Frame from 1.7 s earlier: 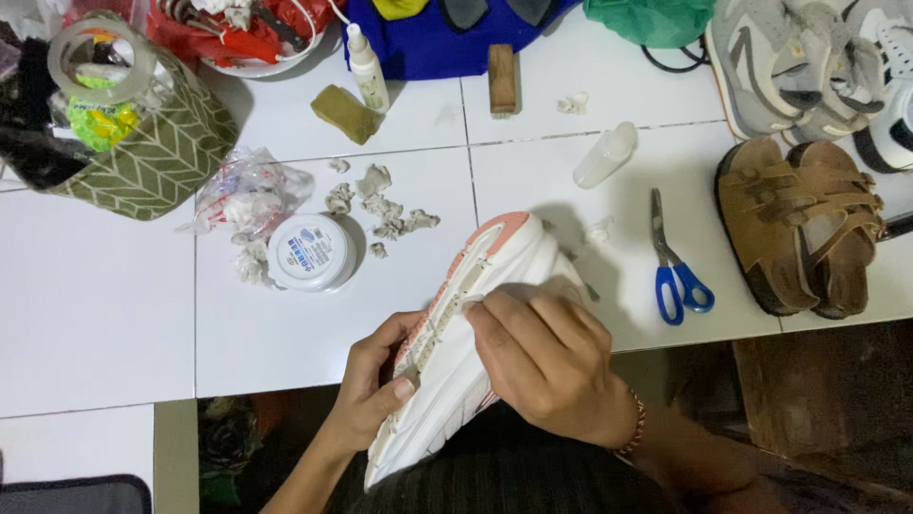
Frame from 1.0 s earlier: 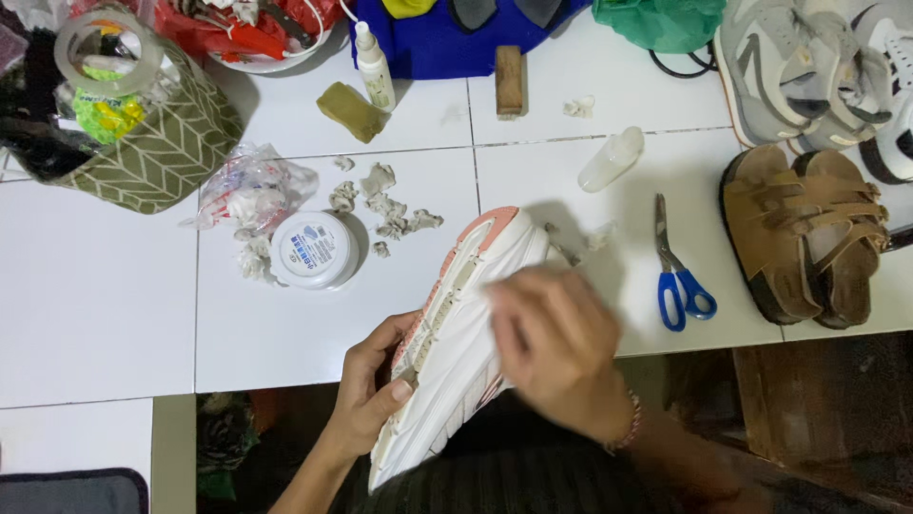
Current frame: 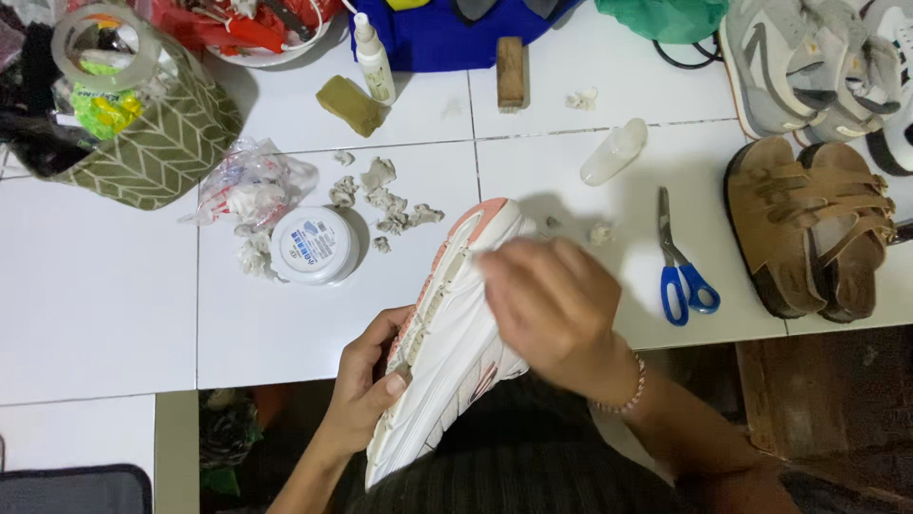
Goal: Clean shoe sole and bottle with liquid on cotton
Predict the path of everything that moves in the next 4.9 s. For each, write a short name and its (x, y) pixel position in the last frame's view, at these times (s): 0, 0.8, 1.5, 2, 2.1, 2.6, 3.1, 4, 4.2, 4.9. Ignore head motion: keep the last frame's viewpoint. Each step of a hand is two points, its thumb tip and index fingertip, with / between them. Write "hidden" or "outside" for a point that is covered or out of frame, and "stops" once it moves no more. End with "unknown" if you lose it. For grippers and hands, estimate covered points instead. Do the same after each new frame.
cream sneaker with white and pink sole: (448, 337) (447, 342) (448, 341) (456, 342) (459, 340) (456, 339) (448, 293) (492, 281) (491, 300) (490, 322)
small white cotton wad: (475, 257) (479, 279) (494, 268) (513, 261) (524, 238) (520, 239) (643, 184) (586, 137) (513, 189) (503, 261)
left hand: (401, 383)/(432, 318) (394, 381)/(421, 319) (393, 410)/(420, 323) (393, 410)/(425, 323) (391, 412)/(425, 323) (390, 406)/(424, 319) (375, 321)/(411, 284) (458, 120)/(525, 160) (497, 144)/(539, 183) (512, 167)/(548, 196)
right hand: (489, 261)/(479, 262) (497, 281)/(481, 287) (521, 283)/(486, 287) (550, 271)/(537, 262) (562, 248)/(527, 251) (549, 257)/(523, 263) (655, 201)/(653, 172) (602, 160)/(594, 161) (538, 195)/(519, 209) (533, 242)/(515, 265)

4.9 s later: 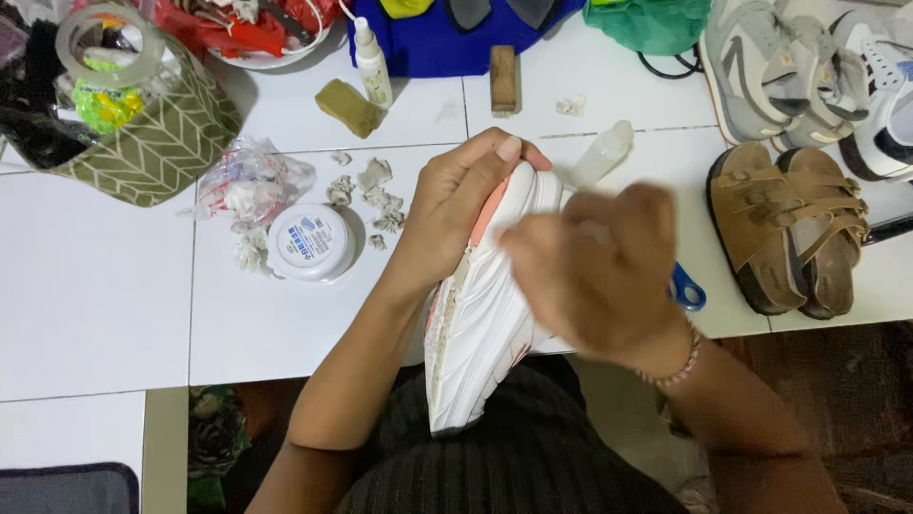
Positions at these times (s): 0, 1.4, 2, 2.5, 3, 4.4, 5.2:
cream sneaker with white and pink sole: (488, 297) (482, 276) (500, 278) (499, 273) (484, 276) (483, 195) (473, 201)
small white cotton wad: (501, 236) (476, 268) (524, 206) (525, 191) (519, 208) (601, 221) (555, 238)
left hand: (510, 147)/(543, 178) (478, 135)/(541, 175) (506, 149)/(557, 175) (497, 144)/(552, 165) (486, 143)/(537, 167) (500, 285)/(493, 285) (493, 268)/(489, 247)
right hand: (530, 217)/(512, 239) (495, 285)/(498, 268) (553, 192)/(540, 217) (609, 195)/(593, 209) (545, 227)/(531, 233) (614, 225)/(609, 219) (561, 259)/(557, 240)

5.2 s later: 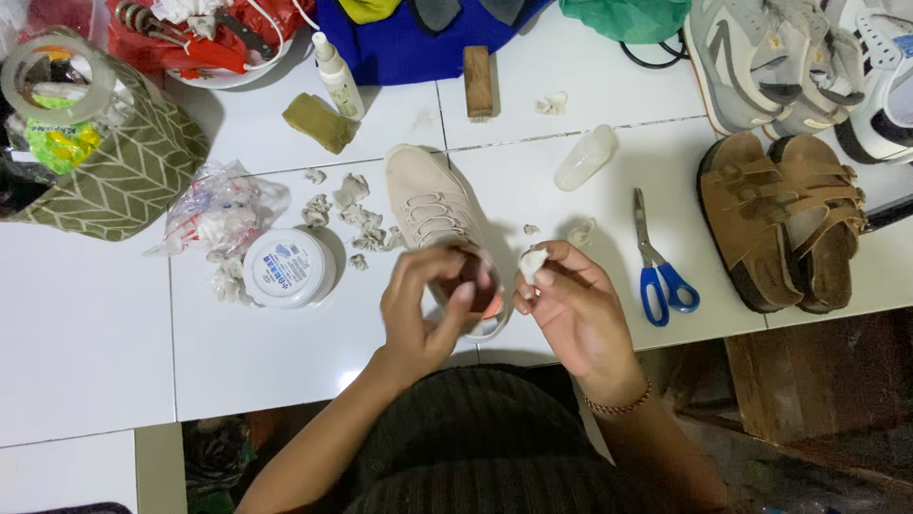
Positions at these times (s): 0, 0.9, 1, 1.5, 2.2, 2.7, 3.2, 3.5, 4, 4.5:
small white cotton wad: (532, 263) (510, 270) (511, 269) (514, 267) (506, 264) (490, 223) (504, 199) (501, 201) (503, 201) (511, 193)
translucent plastic bottle: (586, 157) (586, 157) (586, 157) (586, 157) (586, 157) (585, 158) (574, 149) (575, 135) (583, 133) (588, 150)
left hand: (469, 299)/(463, 277) (508, 284)/(505, 264) (520, 288)/(501, 255) (500, 275)/(505, 262) (510, 286)/(496, 249) (474, 230)/(473, 225) (486, 208)/(484, 199) (488, 207)/(494, 199) (489, 209)/(497, 200) (489, 205)/(494, 193)
right hand: (539, 285)/(535, 264) (519, 284)/(522, 273) (517, 285)/(521, 274) (537, 273)/(533, 262) (527, 265)/(523, 266) (572, 182)/(617, 152) (570, 166)/(573, 151) (563, 150)/(544, 161) (596, 162)/(546, 161) (581, 168)/(606, 136)

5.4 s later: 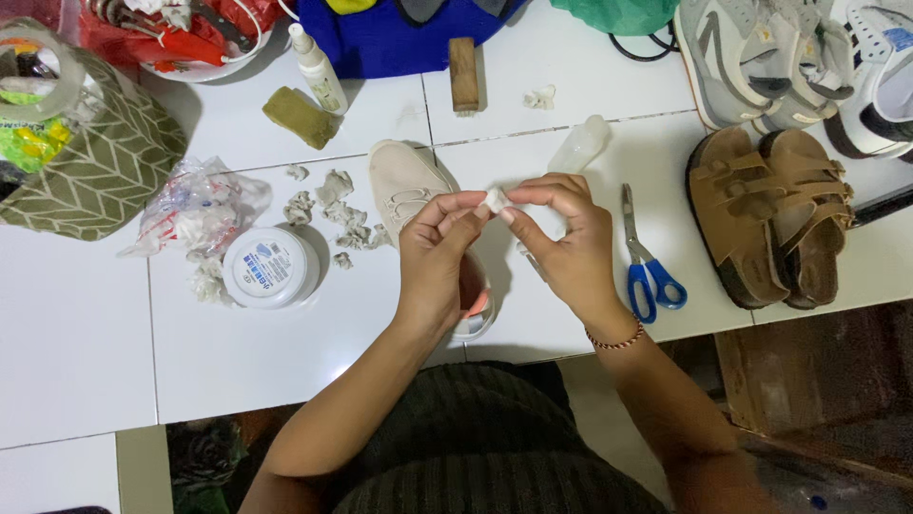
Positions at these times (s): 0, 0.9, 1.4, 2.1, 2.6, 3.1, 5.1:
cream sneaker with white and pink sole: (427, 231) (427, 231) (427, 231) (425, 233) (419, 241) (408, 287) (450, 338)
small white cotton wad: (495, 200) (523, 229) (544, 231) (453, 302) (578, 265) (568, 256) (485, 231)
left hand: (486, 217)/(482, 204) (522, 251)/(516, 241) (482, 247)/(500, 241) (365, 165)/(361, 153) (274, 156)/(334, 92) (365, 249)/(358, 114) (368, 261)/(468, 200)
right hand: (501, 219)/(511, 203) (526, 239)/(527, 232) (544, 246)/(546, 235) (460, 307)/(458, 301) (582, 277)/(579, 270) (563, 271)/(568, 262) (544, 242)/(540, 261)

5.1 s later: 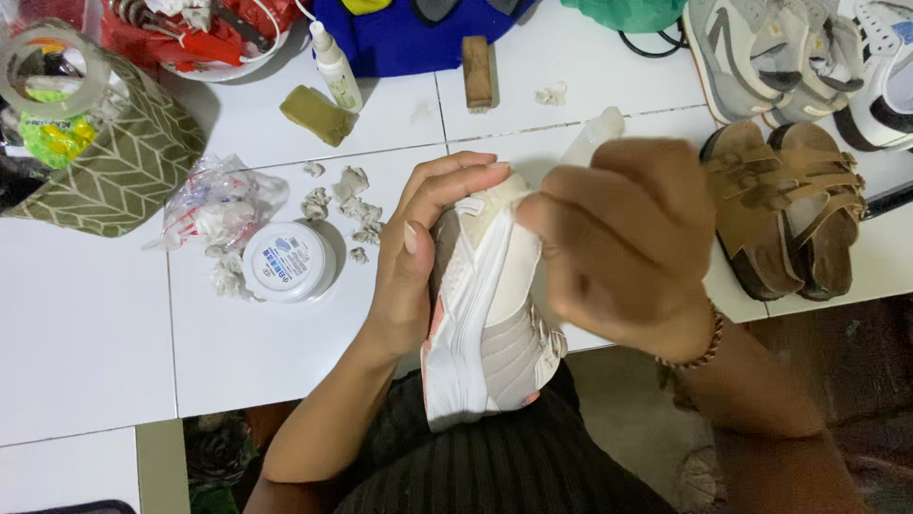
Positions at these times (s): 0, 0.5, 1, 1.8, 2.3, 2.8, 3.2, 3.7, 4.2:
cream sneaker with white and pink sole: (488, 307) (480, 297) (472, 287) (467, 269) (471, 278) (466, 278) (462, 229) (578, 208) (574, 153)
small white cotton wad: (516, 208) (474, 282) (458, 270) (437, 254) (501, 235) (559, 217) (603, 204) (721, 49) (582, 271)
left hand: (407, 235)/(495, 183) (412, 215)/(486, 173) (447, 187)/(478, 156) (440, 168)/(471, 141) (445, 175)/(473, 146) (458, 194)/(458, 140) (403, 194)/(335, 120) (400, 258)/(463, 202) (452, 283)/(461, 196)
right hand: (576, 215)/(569, 238) (526, 271)/(519, 273) (497, 232)/(505, 244) (450, 260)/(461, 279) (500, 207)/(490, 230) (466, 287)/(467, 300) (603, 218)/(608, 214) (737, 72)/(727, 60) (599, 280)/(591, 286)

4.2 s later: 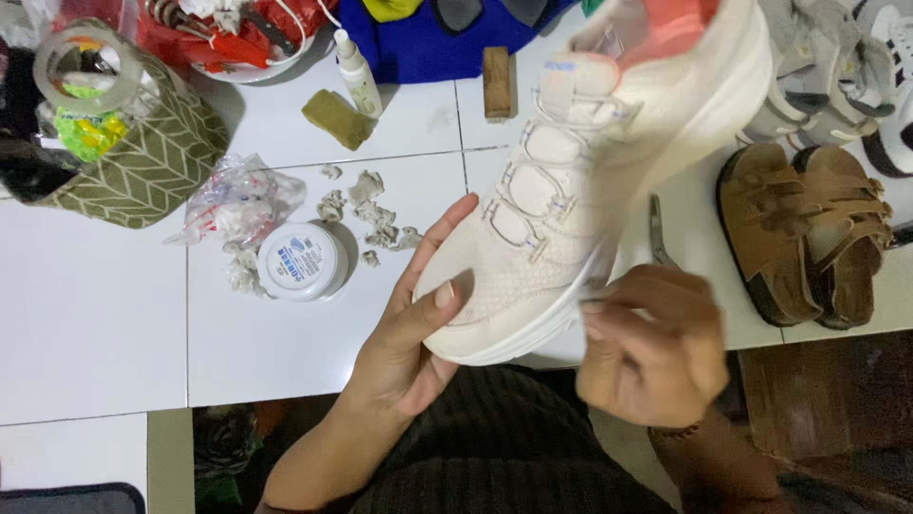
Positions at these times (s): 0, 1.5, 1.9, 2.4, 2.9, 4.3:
cream sneaker with white and pink sole: (585, 178) (555, 185) (538, 182) (589, 193) (591, 191) (592, 163)
small white cotton wad: (589, 293) (495, 358) (490, 357) (530, 318) (532, 323) (598, 215)
left hand: (457, 300)/(472, 209) (471, 293)/(463, 218) (470, 290)/(451, 216) (437, 286)/(470, 239) (426, 285)/(475, 245) (429, 319)/(447, 266)
right hand: (606, 303)/(597, 308) (523, 389)/(499, 365) (510, 394)/(490, 370) (541, 349)/(533, 333) (564, 337)/(543, 331) (597, 236)/(599, 233)

